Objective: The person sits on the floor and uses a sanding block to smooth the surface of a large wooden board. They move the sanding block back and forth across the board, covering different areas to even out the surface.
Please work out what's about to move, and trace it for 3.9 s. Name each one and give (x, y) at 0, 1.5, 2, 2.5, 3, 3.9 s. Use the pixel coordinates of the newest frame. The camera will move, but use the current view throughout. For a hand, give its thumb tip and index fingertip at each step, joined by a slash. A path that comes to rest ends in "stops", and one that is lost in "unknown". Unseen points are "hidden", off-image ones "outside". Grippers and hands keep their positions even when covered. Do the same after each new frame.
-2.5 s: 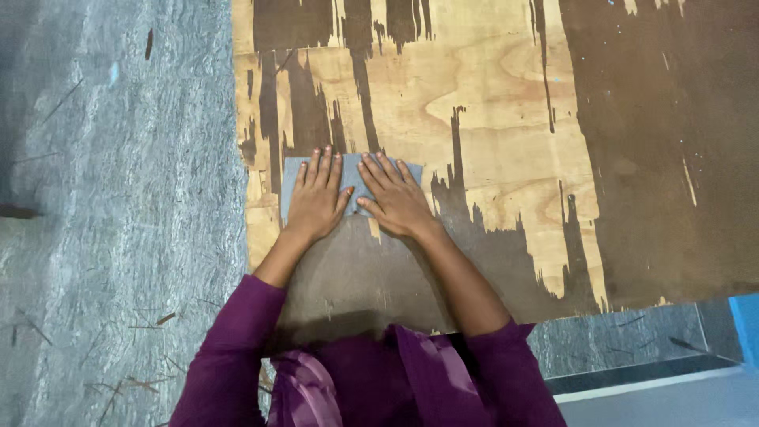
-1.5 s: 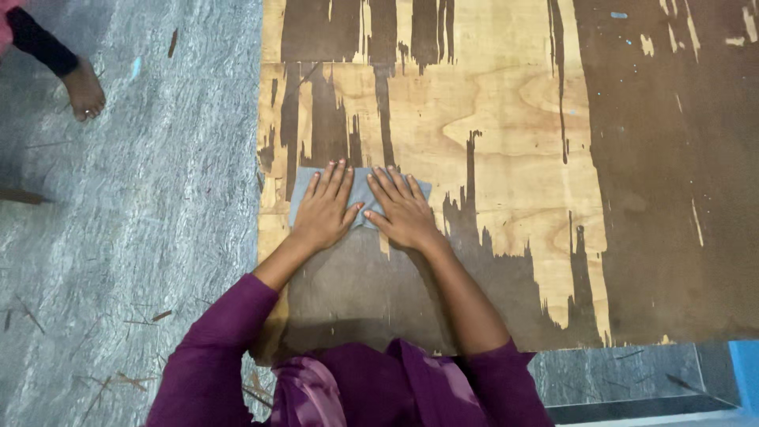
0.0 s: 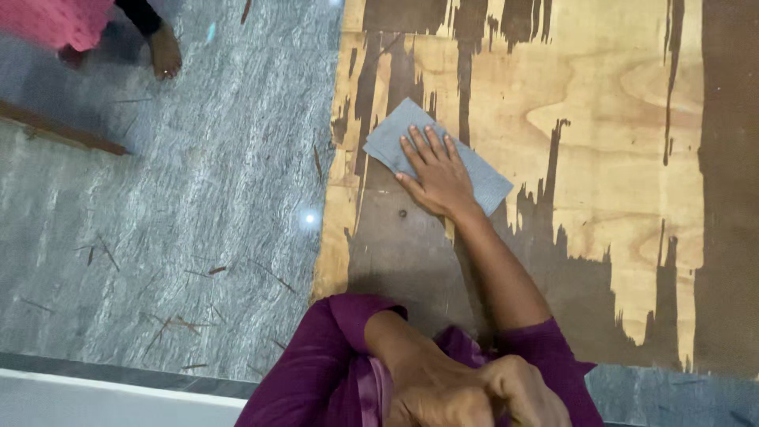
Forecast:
folded grey sandpaper sheet: (436, 168) (437, 279) (443, 201) (446, 292) (461, 211) (503, 236)
left hand: outside (359, 97)/(396, 103) (368, 100)/(394, 97) (415, 120)/(406, 124) (411, 118)/(412, 122) (500, 251)/(508, 210)
right hand: (398, 181)/(404, 142) (402, 296)/(391, 257) (412, 200)/(421, 162) (414, 309)/(406, 268) (431, 214)/(435, 177) (494, 262)/(514, 224)

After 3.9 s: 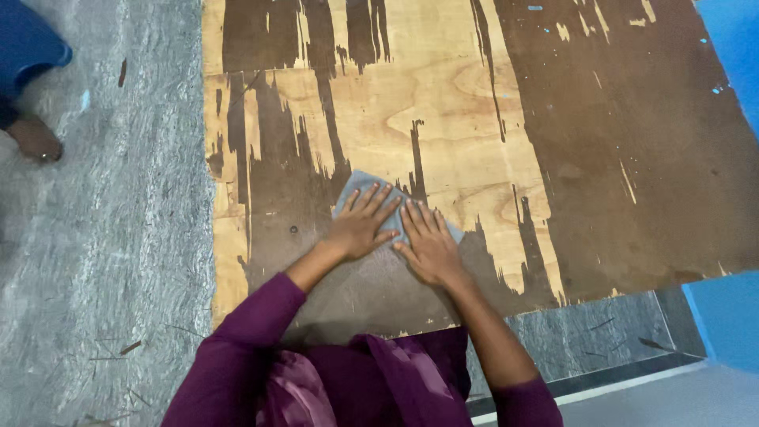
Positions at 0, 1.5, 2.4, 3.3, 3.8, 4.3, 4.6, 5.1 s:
folded grey sandpaper sheet: (397, 219) (323, 174) (342, 244) (401, 268) (407, 162) (406, 227) (418, 272) (408, 160)
left hand: (397, 233)/(398, 196) (325, 188)/(314, 155) (345, 266)/(338, 224) (399, 298)/(396, 241) (359, 172)/(360, 161) (357, 177)/(357, 163) (356, 172)/(353, 169) (361, 175)/(358, 173)
right hand: (394, 243)/(405, 207) (324, 196)/(326, 160) (349, 275)/(346, 233) (397, 285)/(404, 250) (384, 161)/(404, 130) (388, 250)/(406, 213) (380, 282)/(393, 245) (373, 147)/(389, 119)

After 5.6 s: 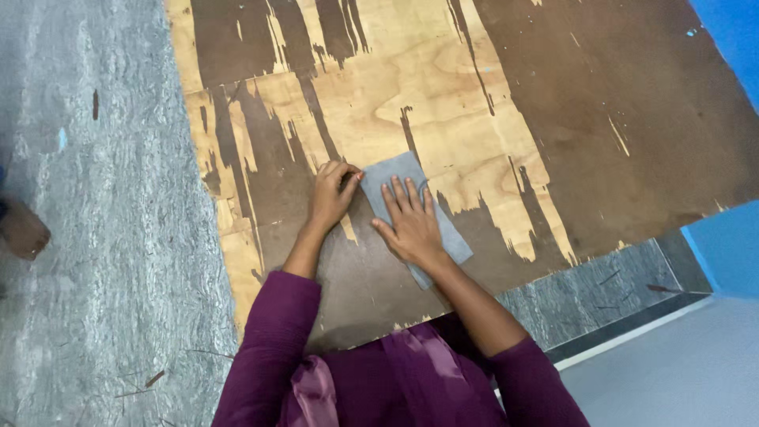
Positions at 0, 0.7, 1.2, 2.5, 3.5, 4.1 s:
folded grey sandpaper sheet: (415, 218) (422, 255) (355, 197) (387, 201) (443, 238) (415, 155)
left hand: (359, 175)/(356, 173) (322, 154)/(334, 155) (262, 153)/(277, 152) (333, 164)/(327, 150) (333, 98)/(319, 97) (333, 109)/(312, 109)
right hand: (375, 222)/(387, 186) (384, 282)/(390, 235) (321, 213)/(319, 173) (346, 213)/(343, 175) (402, 240)/(418, 199) (376, 147)/(398, 113)

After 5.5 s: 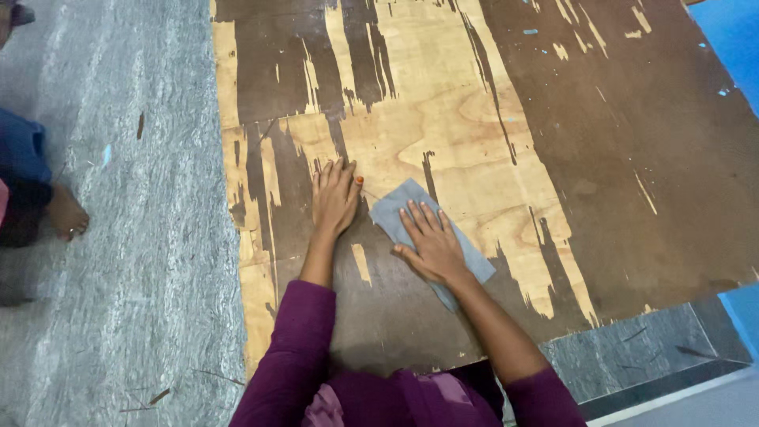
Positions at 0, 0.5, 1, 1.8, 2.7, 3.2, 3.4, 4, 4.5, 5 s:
folded grey sandpaper sheet: (432, 244) (451, 234) (452, 297) (457, 298) (363, 277) (399, 311) (374, 311) (389, 265) (480, 283) (455, 293)
left hand: (359, 180)/(352, 162) (391, 195)/(384, 169) (377, 204)/(377, 193) (387, 261)/(354, 218) (282, 296)/(214, 285) (326, 299)/(274, 268) (319, 292)/(278, 262) (335, 299)/(304, 257) (341, 296)/(313, 255) (339, 307)/(315, 266)
right hand: (395, 247)/(405, 208) (415, 223)/(448, 195) (413, 297)/(443, 257) (416, 297)/(446, 258) (332, 301)/(329, 256) (369, 342)/(358, 300) (341, 344)/(329, 302) (355, 272)/(362, 234) (447, 274)/(464, 243) (424, 290)/(436, 253)

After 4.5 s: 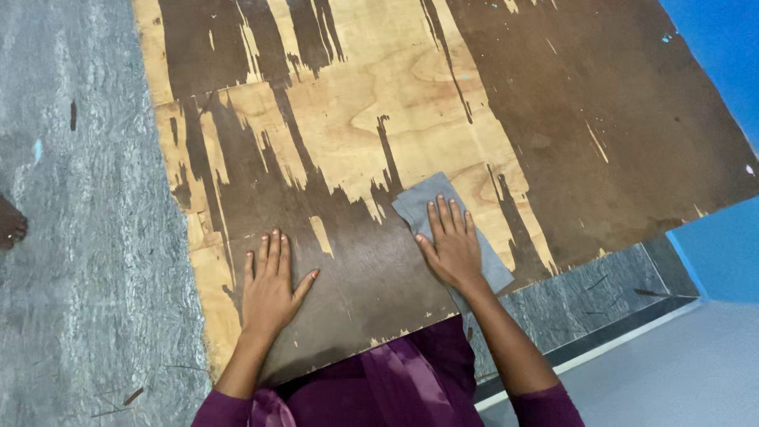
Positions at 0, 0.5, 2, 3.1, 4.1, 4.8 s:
folded grey sandpaper sheet: (453, 241) (430, 253) (321, 284) (361, 289) (387, 284) (393, 181)
left hand: (315, 272)/(281, 236) (314, 284)/(284, 246) (309, 303)/(263, 277) (343, 329)/(303, 283) (344, 305)/(313, 267) (341, 307)/(313, 270)
right hand: (419, 236)/(433, 203) (399, 255)/(406, 217) (330, 310)/(316, 264) (358, 306)/(338, 273) (350, 304)/(349, 266) (365, 175)/(380, 140)

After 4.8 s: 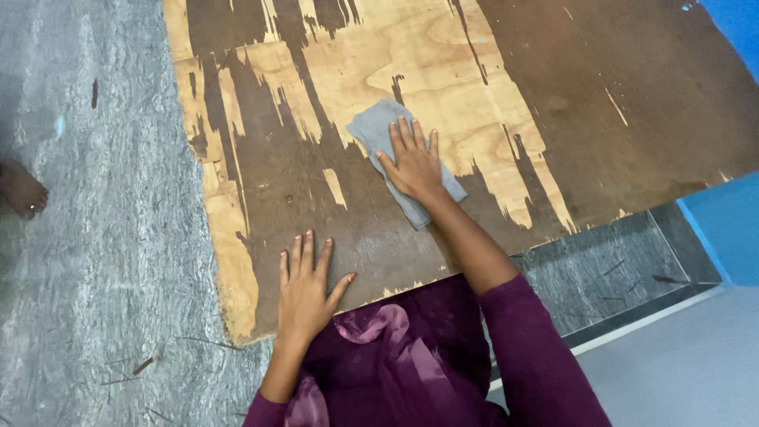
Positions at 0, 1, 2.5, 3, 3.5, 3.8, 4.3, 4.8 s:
folded grey sandpaper sheet: (406, 163) (465, 209) (354, 258) (362, 195) (421, 234) (398, 158) (458, 221) (391, 248)
left hand: (352, 276)/(326, 239) (293, 291)/(255, 265) (277, 313)/(262, 283) (285, 297)/(239, 275) (342, 278)/(301, 244) (339, 280)/(298, 245) (336, 282)/(299, 246) (341, 293)/(300, 244)
right hand: (379, 155)/(394, 123) (434, 212)/(443, 172) (335, 292)/(316, 246) (334, 203)/(331, 163) (394, 247)/(397, 203) (368, 154)/(387, 118) (431, 229)/(438, 186) (367, 280)/(358, 228)

